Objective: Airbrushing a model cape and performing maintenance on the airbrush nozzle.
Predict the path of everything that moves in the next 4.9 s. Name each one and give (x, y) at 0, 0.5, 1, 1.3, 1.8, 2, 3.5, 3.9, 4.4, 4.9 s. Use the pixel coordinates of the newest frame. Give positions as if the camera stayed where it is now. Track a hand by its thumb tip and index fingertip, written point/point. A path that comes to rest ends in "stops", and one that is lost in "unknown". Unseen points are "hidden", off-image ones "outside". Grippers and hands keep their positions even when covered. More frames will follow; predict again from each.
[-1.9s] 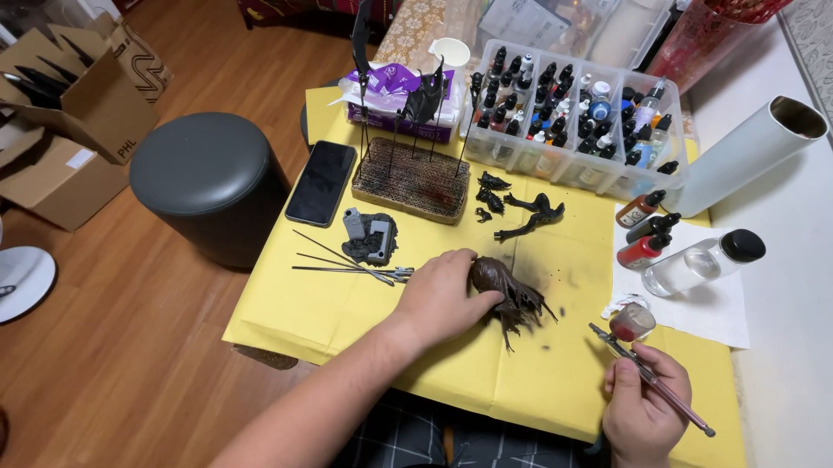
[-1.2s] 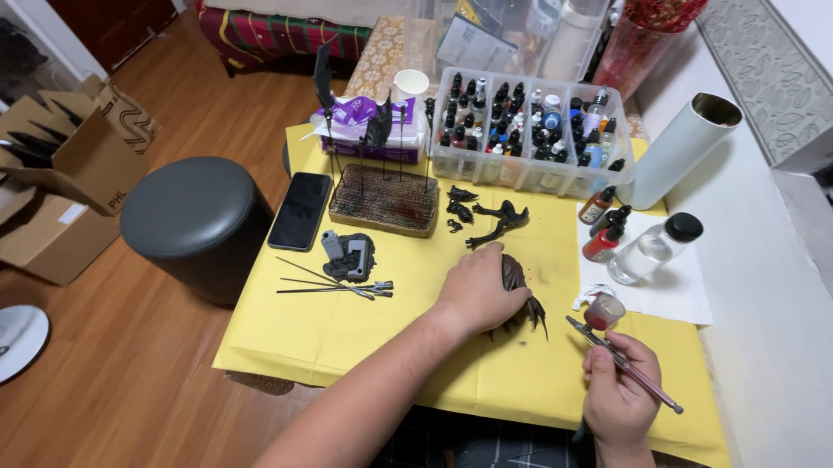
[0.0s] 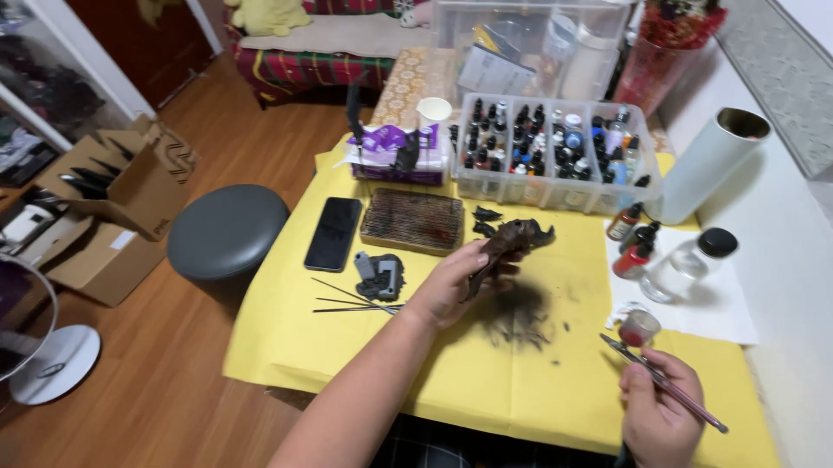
dark brown model cape: (502, 252) (498, 246) (489, 248) (491, 251) (497, 255) (500, 256) (507, 259) (501, 260) (508, 267) (512, 274)
left hand: (490, 259)/(511, 246) (476, 245)/(520, 244) (472, 242)/(514, 251) (476, 241)/(512, 245) (480, 246)/(509, 245) (481, 247)/(514, 249) (496, 267)/(513, 234) (499, 274)/(512, 244) (511, 291)/(516, 254) (515, 294)/(516, 250)

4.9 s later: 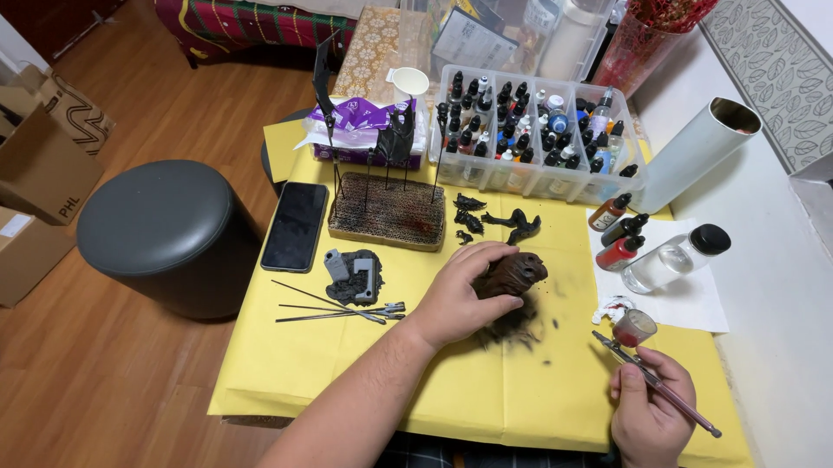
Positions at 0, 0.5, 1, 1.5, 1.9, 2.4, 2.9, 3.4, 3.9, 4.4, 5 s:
dark brown model cape: (509, 276) (511, 275) (517, 268) (582, 254) (586, 256) (576, 254) (580, 246) stops
pink and silver airbrush: (648, 374) (667, 389) (654, 382) (656, 380) (660, 383) (658, 385) (662, 384) (660, 386) (661, 386) (664, 388) (668, 388)
small spiky black model limb: (469, 221) (469, 221) (469, 221) (469, 221) (469, 221) (469, 221) (469, 221) hidden hidden hidden (487, 318)
left hand: (516, 300)/(516, 250) (517, 298)/(511, 252) (514, 256)/(522, 260) (577, 249)/(575, 249) (583, 253)/(577, 250) (561, 254)/(561, 257) (570, 243)/(564, 249) (456, 229)/(467, 227) (460, 228)/(476, 214) (463, 220)/(478, 213) (477, 323)/(473, 318)
right hand: (632, 364)/(641, 353) (647, 371)/(660, 360) (636, 371)/(645, 355) (641, 374)/(650, 358) (644, 376)/(650, 359) (644, 379)/(650, 362) (647, 378)/(654, 362) stops

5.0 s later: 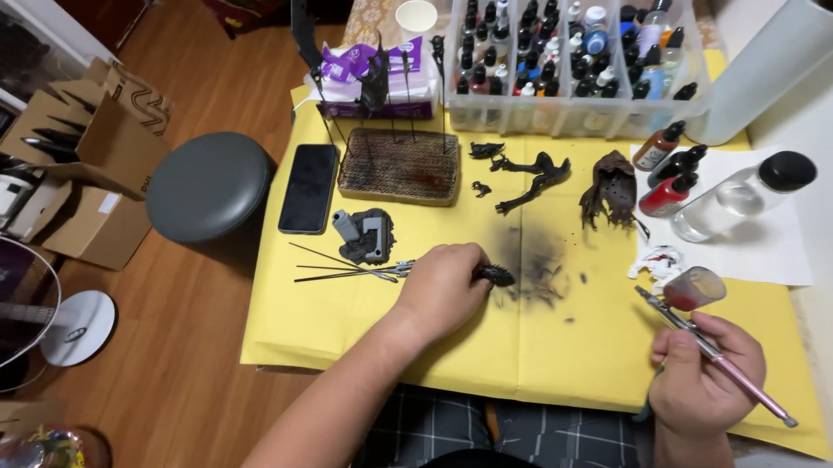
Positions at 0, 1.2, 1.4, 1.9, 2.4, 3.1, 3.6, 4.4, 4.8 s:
pink and silver airbrush: (707, 347) (673, 334) (668, 339) (667, 345) (649, 346) (644, 351) (680, 346) (674, 350) (667, 349)
small spiky black model limb: (495, 274) (493, 273) (493, 273) (493, 273) (542, 308) (601, 335) (632, 327) (625, 330) (621, 330)
alligator clip stick: hidden hidden (389, 271) (444, 274) (429, 278) (549, 318) (566, 327) (584, 337) (585, 335)
left hand: (483, 280)/(480, 274) (368, 280)/(381, 269) (368, 277)/(376, 276) (450, 285)/(444, 269) (528, 312)/(510, 315) (567, 336)/(561, 307) (561, 335)/(558, 349) (591, 341)/(599, 347) (592, 339)/(604, 347)
right hand: (684, 328)/(696, 322) (647, 321)/(646, 307) (643, 328)/(630, 318) (637, 337)/(628, 326) (607, 342)/(610, 319) (596, 348)/(604, 326) (636, 344)/(646, 322) (629, 349)/(647, 327) (621, 349)/(636, 325)

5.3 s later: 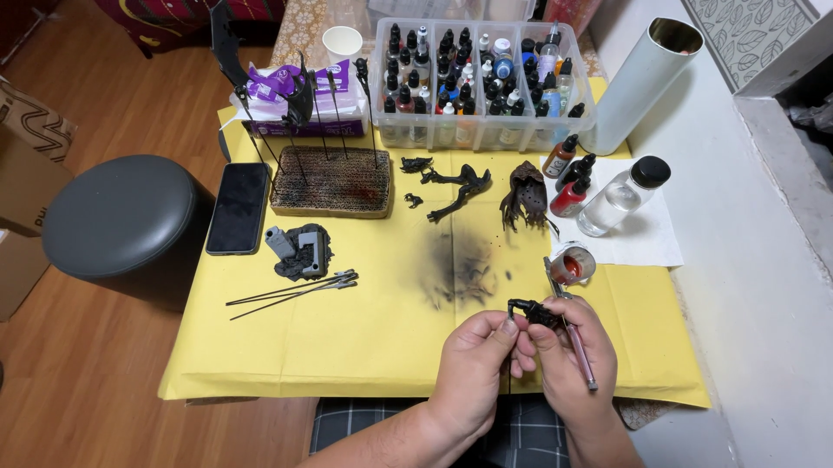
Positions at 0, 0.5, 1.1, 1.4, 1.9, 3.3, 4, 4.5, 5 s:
pink and silver airbrush: (571, 325) (575, 327) (568, 325) (565, 326) (568, 335) (564, 336) (559, 337) (550, 337) (562, 339)
small spiky black model limb: (536, 312) (539, 313) (533, 316) (530, 319) (530, 328) (525, 335) (523, 335) (533, 338) (543, 336)
alligator clip stick: (509, 319) (507, 328) (499, 351) (494, 353) (500, 333) (478, 379) (474, 326) (486, 337) (495, 340)
left hand: (516, 323)/(525, 329) (512, 323)/(514, 313) (509, 321)/(506, 325) (506, 324)/(503, 328) (510, 330)/(505, 338) (500, 345)/(499, 359) (505, 337)/(490, 345) (512, 350)/(517, 341) (486, 342)/(495, 351)
right hand: (538, 328)/(546, 308) (539, 328)/(549, 310) (531, 333)/(540, 305) (530, 332)/(537, 310) (533, 344)/(544, 321) (533, 346)/(538, 325) (525, 354)/(534, 320) (524, 350)/(523, 324) (533, 347)/(532, 329)

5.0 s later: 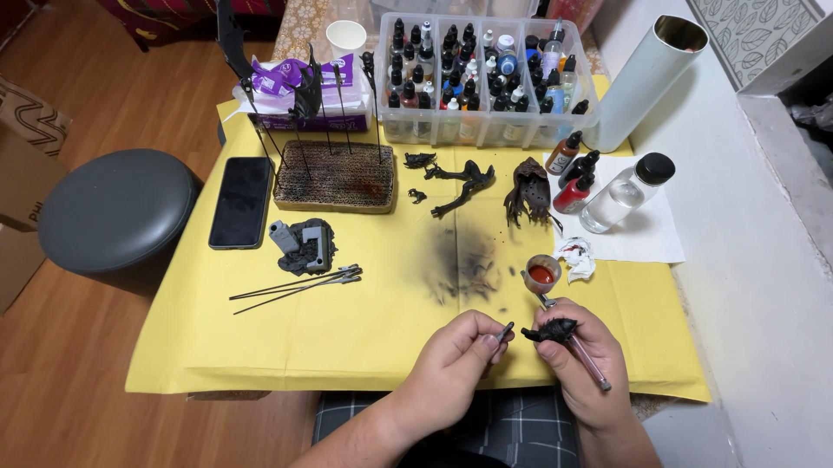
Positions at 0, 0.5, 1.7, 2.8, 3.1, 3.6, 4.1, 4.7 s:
pink and silver airbrush: (570, 334) (570, 337) (558, 337) (555, 338) (569, 335) (566, 325) (577, 316) (604, 328)
small spiky black model limb: (552, 331) (551, 334) (540, 338) (539, 342) (548, 335) (547, 324) (523, 283) (479, 252)
alligator clip stick: (502, 335) (506, 343) (504, 341) (505, 337) (503, 340) (495, 329) (468, 294) (446, 267)
left hand: (494, 338)/(502, 346) (496, 343)/(502, 356) (496, 339)/(496, 360) (509, 339)/(508, 343) (500, 353)/(509, 342) (480, 339)/(485, 347) (455, 308)/(462, 307) (436, 277)/(441, 276)
right hand: (541, 342)/(539, 325) (541, 346)/(538, 329) (526, 348)/(533, 335) (522, 354)/(529, 335) (535, 347)/(541, 325) (534, 337)/(539, 311) (550, 327)/(558, 303) (586, 321)/(599, 301)

